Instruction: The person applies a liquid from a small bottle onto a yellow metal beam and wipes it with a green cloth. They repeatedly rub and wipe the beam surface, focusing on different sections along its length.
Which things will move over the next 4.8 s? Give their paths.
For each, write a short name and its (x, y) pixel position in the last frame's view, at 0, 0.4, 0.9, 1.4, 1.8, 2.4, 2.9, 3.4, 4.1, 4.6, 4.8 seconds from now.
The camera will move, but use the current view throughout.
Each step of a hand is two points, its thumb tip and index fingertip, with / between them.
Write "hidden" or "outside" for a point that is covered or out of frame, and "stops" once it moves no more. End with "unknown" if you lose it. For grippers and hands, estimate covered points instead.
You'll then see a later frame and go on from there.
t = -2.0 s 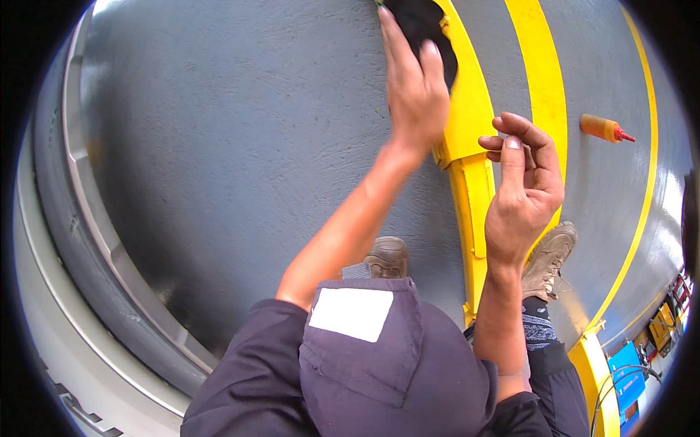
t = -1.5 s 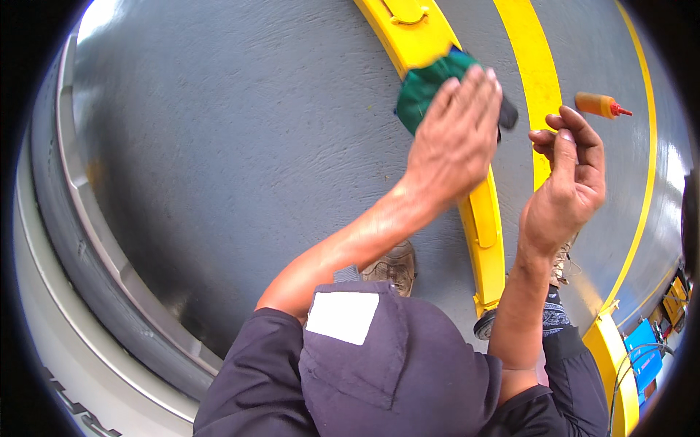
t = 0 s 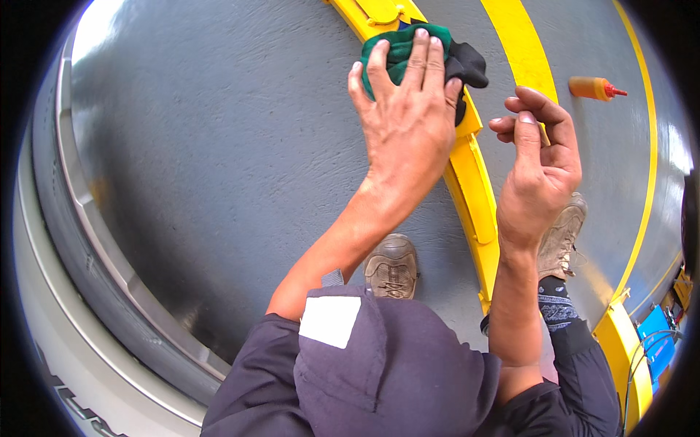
green, black and blue cloth: (421, 68) (490, 135) (491, 139) (404, 75) (421, 91) (398, 41) outside (411, 38) (383, 25) (389, 31) (399, 46)
left hand: (454, 81)/(429, 40) (493, 139)/(481, 132) (302, 101)/(336, 82) (219, 163)/(214, 147) (289, 155)/(282, 128) (326, 105)/(316, 77) (331, 97)/(322, 74) (325, 107)/(314, 84) (328, 112)/(317, 88) (325, 115)/(318, 93) (324, 117)/(316, 95)
right hand: (523, 113)/(519, 93) (532, 123)/(527, 103) (545, 107)/(510, 94) (399, 98)/(396, 61) (424, 130)/(401, 102) (403, 59)/(391, 44) (402, 24)/(399, 15) (420, 59)/(414, 49) (398, 33)/(383, 16) (404, 51)/(390, 35) (424, 75)/(411, 53)

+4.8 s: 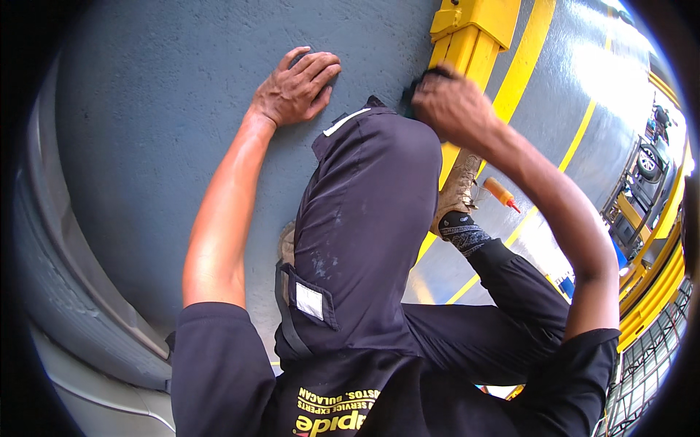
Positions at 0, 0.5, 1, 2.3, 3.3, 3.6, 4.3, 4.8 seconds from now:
green, black and blue cloth: (424, 90) (432, 74) (474, 158) (433, 151) (474, 133) (426, 169) (502, 116) (473, 125)
left hand: (325, 87)/(338, 67) (326, 86)/(338, 67) (327, 86)/(338, 68) (390, 75)/(390, 44) (378, 35)/(375, 34) (372, 70)/(368, 60) (388, 56)/(424, 51) (438, 100)/(470, 94)
right hand: (422, 121)/(425, 99) (431, 82)/(434, 74) (471, 166)/(462, 146) (446, 151)/(434, 127) (471, 142)/(461, 137) (436, 163)/(429, 156) (506, 124)/(513, 105) (465, 165)/(505, 117)

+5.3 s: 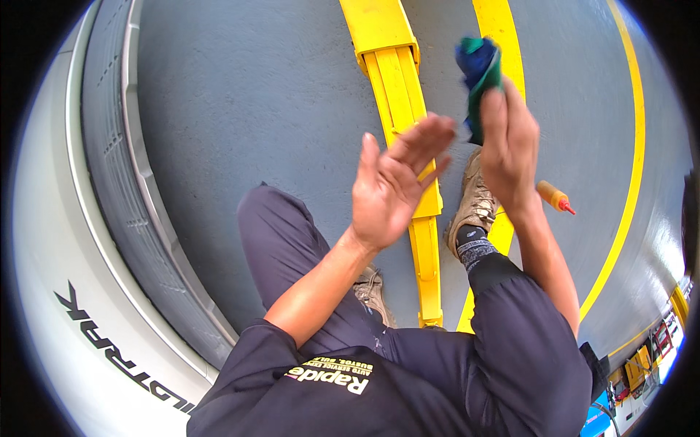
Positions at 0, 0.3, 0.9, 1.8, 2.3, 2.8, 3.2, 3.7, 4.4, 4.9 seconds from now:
green, black and blue cloth: (479, 82) (410, 108) (417, 168) (318, 122) (301, 104) outside (393, 25) hidden hidden (393, 25)
yellow telescopic lift arm with round black pad: (424, 202) (424, 202) (424, 202) (424, 202) (424, 202) (424, 202) (418, 200) (415, 175) (401, 91) (403, 78)
left hand: (366, 131)/(427, 112) (368, 141)/(428, 114) (401, 150)/(403, 141) (272, 122)/(307, 95) (257, 104)/(281, 81) outside outside (388, 5)/outside unknown
right hand: (456, 108)/(451, 94) (418, 142)/(408, 106) (411, 137)/(420, 139) (520, 246)/(519, 248) (448, 270)/(444, 275) (448, 278)/(441, 283) (445, 293)/(434, 299) (457, 229)/(443, 227) (421, 189)/(416, 173) (410, 186)/(423, 157)

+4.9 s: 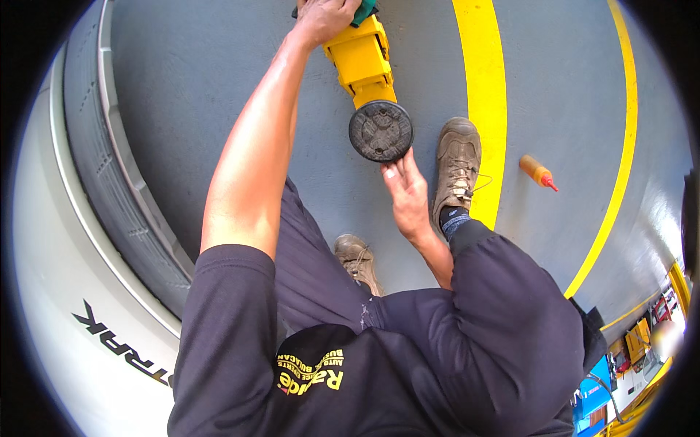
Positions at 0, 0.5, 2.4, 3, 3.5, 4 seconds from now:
green, black and blue cloth: (359, 11) outside outside (323, 1) (355, 20) (333, 17)
left hand: outside outside outside outside (381, 15)/outside (352, 17)/outside
right hand: (386, 169)/(399, 138) (478, 225)/(480, 214) unknown

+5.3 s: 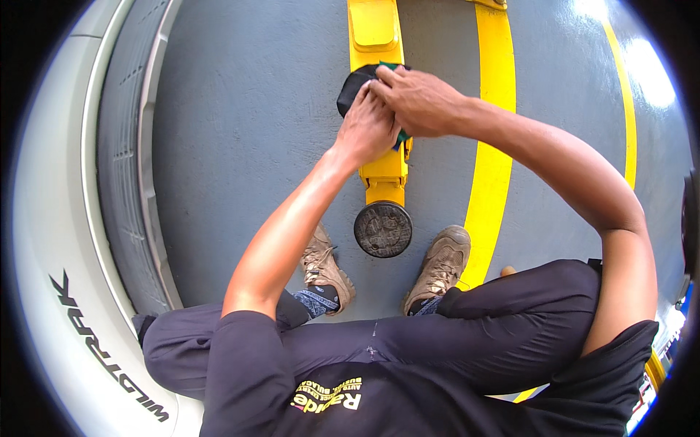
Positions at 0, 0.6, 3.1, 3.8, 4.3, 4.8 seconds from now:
green, black and blue cloth: (374, 101) (375, 103) (316, 46) (316, 46) (316, 46) (396, 84)

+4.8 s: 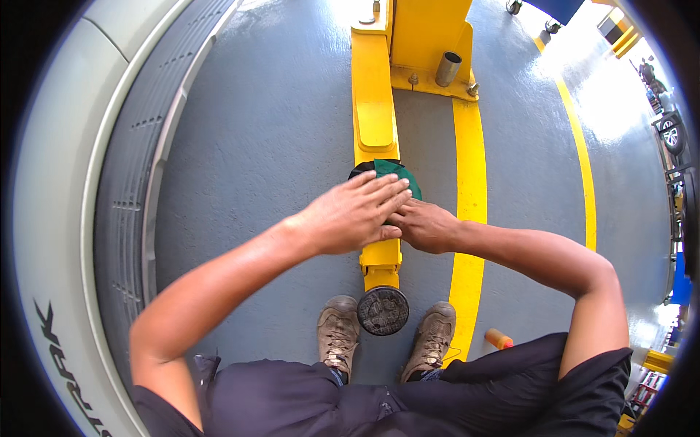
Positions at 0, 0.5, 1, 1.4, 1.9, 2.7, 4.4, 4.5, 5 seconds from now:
green, black and blue cloth: (387, 186) (378, 188) (383, 184) (385, 175) (383, 177) (383, 208) (372, 195) (373, 191) (395, 198)
left hand: (402, 236)/(408, 189) (401, 201)/(391, 167) (401, 194)/(380, 165) (404, 185)/(388, 156) (402, 194)/(387, 163) (360, 221)/(349, 197) (385, 190)/(362, 162) (387, 183)/(363, 154) (412, 204)/(415, 172)
right hand: (390, 232)/(376, 209) (367, 207)/(368, 179) (372, 194)/(377, 172) (377, 184)/(385, 164) (376, 187)/(383, 165) (358, 224)/(351, 196) (386, 197)/(380, 182) (388, 196)/(382, 181) (402, 193)/(396, 178)

